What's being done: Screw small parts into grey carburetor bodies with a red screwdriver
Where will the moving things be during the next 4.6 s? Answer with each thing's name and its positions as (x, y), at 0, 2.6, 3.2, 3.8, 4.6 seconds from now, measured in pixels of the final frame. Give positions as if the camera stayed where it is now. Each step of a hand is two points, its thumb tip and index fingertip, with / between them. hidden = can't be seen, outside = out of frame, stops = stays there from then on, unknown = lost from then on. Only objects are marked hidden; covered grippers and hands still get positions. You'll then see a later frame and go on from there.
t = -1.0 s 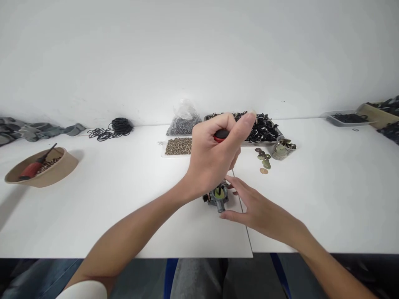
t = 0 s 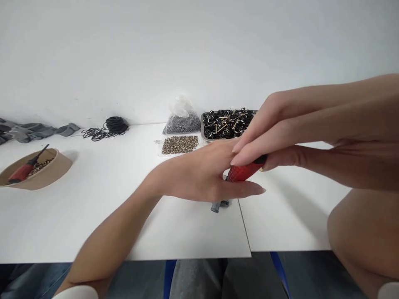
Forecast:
red-handled screwdriver: (240, 174) (239, 148) (258, 150) (249, 153) (243, 151)
left hand: (264, 190)/(254, 179) (264, 155)/(279, 140) (293, 155)/(299, 149) (267, 173)/(256, 152) (255, 163)/(250, 153)
right hand: (263, 148)/(228, 168) (251, 120)/(240, 132) (275, 142)/(255, 140) (262, 137)/(247, 141) (249, 141)/(250, 140)

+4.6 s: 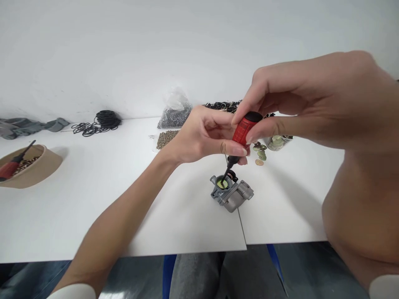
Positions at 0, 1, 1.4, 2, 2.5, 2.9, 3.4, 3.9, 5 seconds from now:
red-handled screwdriver: (238, 145) (241, 145) (238, 147) (232, 152) (231, 145) (238, 141) (232, 149) (226, 140) (165, 145)
grey carburetor body: (231, 193) (231, 193) (231, 193) (204, 203) (226, 202) (233, 194) (227, 181) (227, 174) (227, 182)
left hand: (250, 157)/(246, 146) (258, 150)/(251, 142) (251, 147)/(247, 141) (234, 136)/(237, 155) (246, 147)/(238, 127) (253, 144)/(246, 126) (229, 149)/(249, 145) (234, 147)/(239, 132) (158, 130)/(162, 126)
right hand: (244, 133)/(245, 131) (250, 131)/(238, 132) (246, 128)/(234, 131) (242, 140)/(243, 135) (245, 125)/(225, 136) (253, 126)/(240, 131) (236, 157)/(251, 141) (242, 142)/(228, 115) (215, 181)/(219, 174)

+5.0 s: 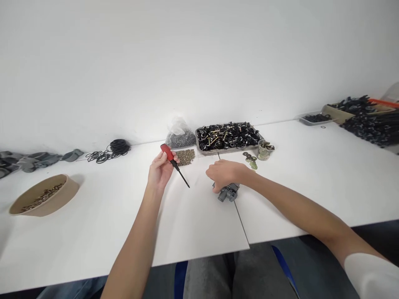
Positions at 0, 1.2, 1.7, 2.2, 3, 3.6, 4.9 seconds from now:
grey carburetor body: (227, 191) (211, 145) (214, 146) (218, 145) (209, 140) (221, 126) (228, 156)
right hand: (217, 191)/(219, 184) (208, 130)/(222, 139) (211, 132)/(224, 139) (213, 128)/(221, 139) (208, 127)/(218, 138) (224, 107)/(237, 122) (220, 128)/(238, 138)

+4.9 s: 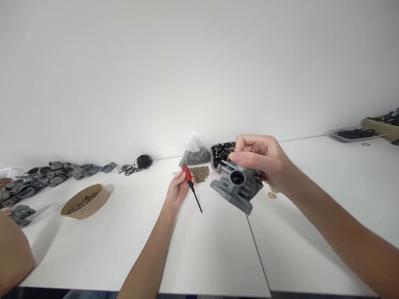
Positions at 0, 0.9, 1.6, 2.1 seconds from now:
grey carburetor body: (237, 184) (247, 196) (296, 115) hidden
right hand: (229, 156)/(248, 165) (236, 164)/(245, 165) (305, 99)/(310, 110) unknown

